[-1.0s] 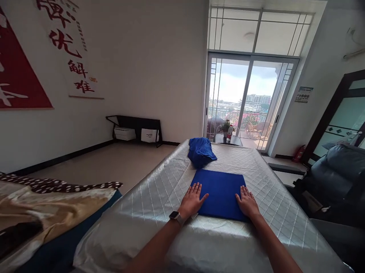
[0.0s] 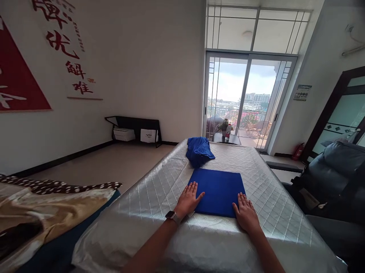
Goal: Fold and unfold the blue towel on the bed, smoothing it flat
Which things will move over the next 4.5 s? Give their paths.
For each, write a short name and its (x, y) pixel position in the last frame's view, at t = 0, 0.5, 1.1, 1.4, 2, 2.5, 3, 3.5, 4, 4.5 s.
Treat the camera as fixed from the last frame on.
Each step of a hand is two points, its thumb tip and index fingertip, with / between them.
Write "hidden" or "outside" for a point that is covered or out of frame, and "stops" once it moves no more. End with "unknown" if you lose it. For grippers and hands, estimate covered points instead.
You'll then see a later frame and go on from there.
left hand: (204, 193)/(197, 184) (244, 208)/(241, 196) (204, 204)/(197, 191) (204, 205)/(197, 191) (205, 207)/(196, 190) (204, 207)/(196, 190) (237, 197)/(232, 188) (207, 186)/(200, 179) (201, 186)/(193, 179) (201, 188)/(193, 180)

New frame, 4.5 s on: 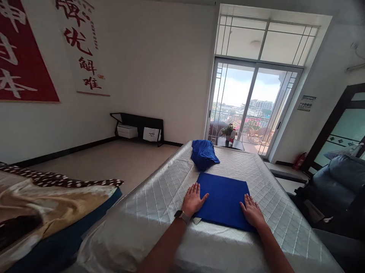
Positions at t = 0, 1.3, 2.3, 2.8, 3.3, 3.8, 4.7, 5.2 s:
left hand: (208, 194)/(199, 185) (216, 188)/(207, 180) (210, 183)/(203, 177) (210, 183)/(202, 177) (209, 183)/(202, 177) (235, 187)/(231, 180) (213, 178)/(207, 173) (212, 177)/(207, 173)
right hand: (241, 204)/(246, 196) (239, 193)/(243, 187) (239, 193)/(242, 187) (240, 186)/(243, 181) stops

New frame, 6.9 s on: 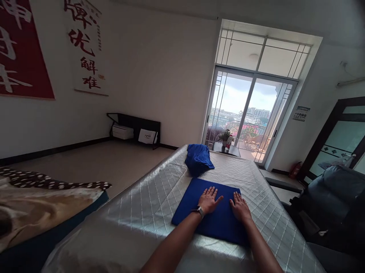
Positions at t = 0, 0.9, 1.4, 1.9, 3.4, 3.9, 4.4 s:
left hand: (221, 197)/(217, 190) (201, 192)/(196, 185) (231, 207)/(228, 198) (230, 212)/(227, 201) (205, 208)/(200, 196) (234, 225)/(230, 211) (196, 214)/(188, 200)
right hand: (231, 200)/(235, 193) (231, 210)/(235, 202) (234, 214)/(235, 203) (232, 212)/(234, 202) (232, 226)/(237, 214) stops

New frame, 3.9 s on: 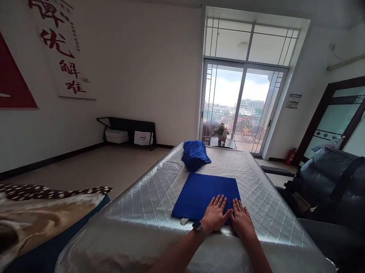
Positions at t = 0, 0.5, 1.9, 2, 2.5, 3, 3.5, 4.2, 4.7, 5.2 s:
left hand: (230, 210)/(226, 198) (194, 204)/(186, 192) (204, 195)/(196, 187) (218, 195)/(212, 187) (214, 189)/(208, 183) (198, 187)/(191, 181) (197, 187)/(191, 181) (196, 187)/(190, 181) (201, 185)/(194, 178) (235, 185)/(235, 180)
right hand: (230, 212)/(233, 201) (228, 211)/(233, 200) (227, 195)/(232, 188) (228, 196)/(232, 188) (227, 195)/(232, 188) (228, 196)/(232, 188) (226, 189)/(231, 183) (226, 184)/(231, 179) (226, 184)/(232, 179) (229, 189)/(231, 180)

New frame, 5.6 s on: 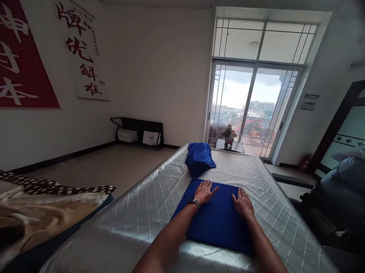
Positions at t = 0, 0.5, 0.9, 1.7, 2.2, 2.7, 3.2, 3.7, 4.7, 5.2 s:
left hand: (217, 188)/(213, 182) (206, 186)/(199, 180) (204, 186)/(200, 180) (217, 187)/(208, 181) (236, 197)/(231, 188) (201, 186)/(194, 180) (201, 186)/(194, 180) (200, 186)/(194, 180) (217, 197)/(212, 188) (201, 193)/(194, 186)

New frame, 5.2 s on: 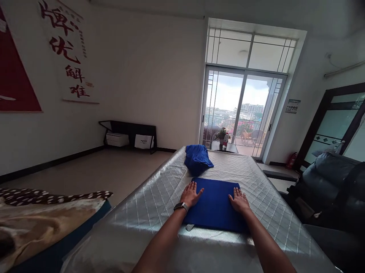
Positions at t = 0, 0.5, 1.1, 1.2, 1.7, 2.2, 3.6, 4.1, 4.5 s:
left hand: (204, 189)/(196, 183) (204, 187)/(196, 182) (235, 202)/(230, 194) (226, 199)/(221, 192) (203, 198)/(197, 191) (203, 198)/(198, 190) (200, 209)/(195, 197) (200, 209)/(196, 198) (209, 209)/(202, 197)
right hand: (230, 195)/(236, 188) (232, 203)/(237, 195) (234, 205)/(237, 196) (233, 204)/(237, 195) (232, 203)/(237, 194) (232, 211)/(237, 202) (233, 211)/(236, 201) (238, 221)/(238, 210) (239, 221)/(239, 210)

